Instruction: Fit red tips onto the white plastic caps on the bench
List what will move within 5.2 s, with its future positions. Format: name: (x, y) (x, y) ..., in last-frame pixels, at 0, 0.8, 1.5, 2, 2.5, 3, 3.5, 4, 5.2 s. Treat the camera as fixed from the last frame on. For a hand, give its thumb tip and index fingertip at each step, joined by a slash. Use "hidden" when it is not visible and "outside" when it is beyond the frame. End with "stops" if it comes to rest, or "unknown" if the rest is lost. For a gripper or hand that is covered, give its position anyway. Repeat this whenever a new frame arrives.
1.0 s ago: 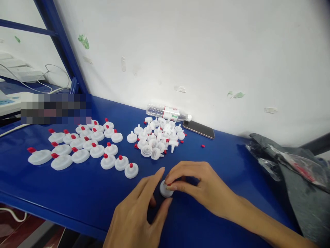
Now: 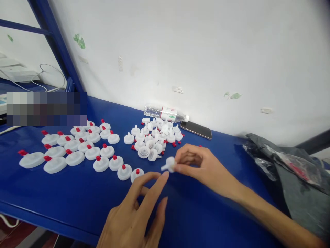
white plastic cap: (170, 165) (169, 196) (167, 194) (167, 196) (160, 187) (138, 175) stops
white plastic cap: (153, 155) (153, 155) (153, 155) (153, 155) (153, 155) (153, 155) (156, 168) (160, 182) (168, 191)
small red tip: (200, 145) hidden hidden (167, 189) (162, 183) (139, 172) stops
left hand: (160, 198)/(167, 175) (162, 203)/(171, 186) (164, 201)/(170, 178) (166, 200)/(166, 171) (178, 224)/(187, 215) (158, 203)/(166, 188) (161, 204)/(171, 195) (161, 201)/(171, 181) (154, 200)/(169, 189)
right hand: (172, 171)/(176, 165) (201, 145)/(201, 149) (174, 186)/(170, 181) (163, 193)/(167, 192) (165, 175)/(159, 183) (171, 168)/(157, 149) (171, 170)/(159, 153) (172, 182)/(161, 179) (176, 159)/(169, 157)

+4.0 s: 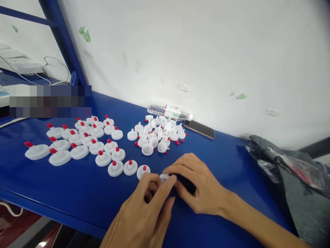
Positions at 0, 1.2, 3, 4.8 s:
white plastic cap: (164, 178) (172, 188) (164, 182) (151, 163)
small red tip: hidden hidden (166, 178) (153, 158)
left hand: (165, 197)/(176, 179) (158, 197)/(173, 187) (191, 225)/(196, 210) unknown
right hand: (176, 180)/(165, 176) (180, 157)/(172, 155) (168, 183)/(165, 164) (187, 145)/(182, 143)

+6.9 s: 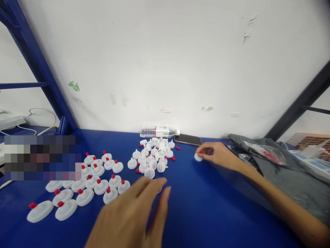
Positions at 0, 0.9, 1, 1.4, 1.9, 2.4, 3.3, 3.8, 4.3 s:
white plastic cap: hidden (151, 169) (150, 171) (151, 171) (150, 171) (148, 168) (186, 156) hidden hidden
white plastic cap: hidden hidden hidden hidden hidden hidden (169, 151) (170, 151) (160, 157)
small red tip: hidden hidden hidden hidden hidden (154, 155) (185, 150) hidden hidden
left hand: (161, 183)/(164, 178) (155, 174)/(152, 152) (156, 177)/(154, 162) (158, 173)/(154, 167) (158, 172)/(156, 164) (153, 168)/(150, 148) (147, 163)/(149, 153) (148, 164)/(150, 159) (157, 170)/(155, 161)
right hand: (199, 154)/(196, 153) (156, 162)/(155, 160) (156, 160)/(155, 160) (175, 146)/(176, 144) (175, 144)/(176, 144) (152, 162)/(149, 157) (186, 153)/(187, 151) (169, 149)/(169, 149) (158, 152)/(156, 156)

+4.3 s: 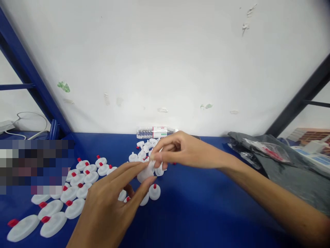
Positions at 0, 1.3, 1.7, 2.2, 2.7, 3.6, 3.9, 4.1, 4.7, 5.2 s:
white plastic cap: (146, 173) (140, 174) (153, 182) (163, 189) (152, 185) (142, 175) (137, 162) (138, 162) (139, 163) (181, 143)
small red tip: hidden (151, 162) (158, 152) hidden hidden hidden hidden hidden hidden (183, 139)
left hand: (153, 177)/(150, 166) (151, 175)/(145, 155) (152, 174)/(144, 150) (144, 171)/(147, 168) (142, 171)/(146, 170) (149, 176)/(152, 161) (142, 169)/(141, 152) (142, 170)/(141, 153) (144, 170)/(141, 151) (137, 170)/(135, 147)
right hand: (153, 157)/(151, 161) (150, 175)/(148, 166) (158, 159)/(157, 158) (167, 183)/(169, 180) (159, 190)/(161, 186) (146, 172)/(150, 171) (149, 157)/(151, 154) (148, 162)/(149, 157) (146, 165)/(145, 158) (183, 141)/(182, 143)

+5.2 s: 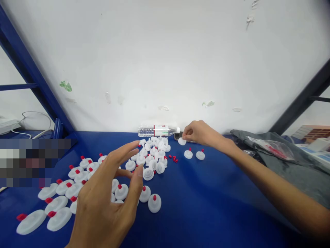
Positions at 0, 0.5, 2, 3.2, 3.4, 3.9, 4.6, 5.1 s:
white plastic cap: (182, 141) (186, 147) hidden hidden hidden hidden hidden hidden
white plastic cap: hidden hidden (148, 167) (148, 169) (148, 169) (147, 170) (158, 167) (186, 168)
small red tip: hidden hidden (170, 156) (158, 158) (155, 158) hidden hidden hidden
left hand: (139, 167)/(136, 145) (140, 168)/(140, 148) (150, 171)/(151, 159) (152, 172)/(155, 163) (151, 172)/(155, 161) (149, 170)/(153, 159) (155, 172)/(148, 148) (145, 168)/(149, 156)
right hand: (184, 139)/(184, 141) (173, 139)/(171, 137) (178, 160)/(175, 160) (159, 164)/(157, 162) (156, 166)/(154, 163) (153, 170)/(153, 165) (159, 165)/(158, 168) (191, 167)/(192, 167)

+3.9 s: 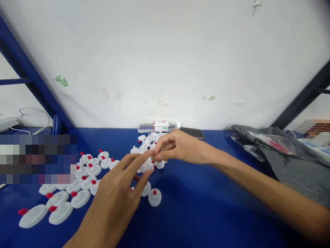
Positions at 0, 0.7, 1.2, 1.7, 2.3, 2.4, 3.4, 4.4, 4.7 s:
white plastic cap: (146, 165) (158, 163) (186, 163) stops
white plastic cap: hidden hidden (159, 163) (159, 164) (142, 166) (143, 165) (144, 162) (172, 147) (178, 149)
small red tip: hidden hidden hidden hidden hidden hidden (155, 146) (174, 140) (179, 143)
left hand: (148, 166)/(153, 154) (154, 167)/(148, 143) (145, 164)/(148, 151) (145, 165)/(148, 155) (150, 168)/(155, 153) (150, 167)/(155, 152) (148, 166)/(144, 169) (147, 165)/(139, 176) (144, 166)/(139, 178)
right hand: (153, 165)/(153, 161) (159, 160)/(158, 163) (191, 162)/(192, 162) (159, 158)/(169, 159) (159, 150)/(166, 157) (171, 142)/(174, 146) (159, 149)/(155, 148) (176, 144)/(172, 145) (182, 146)/(181, 147)

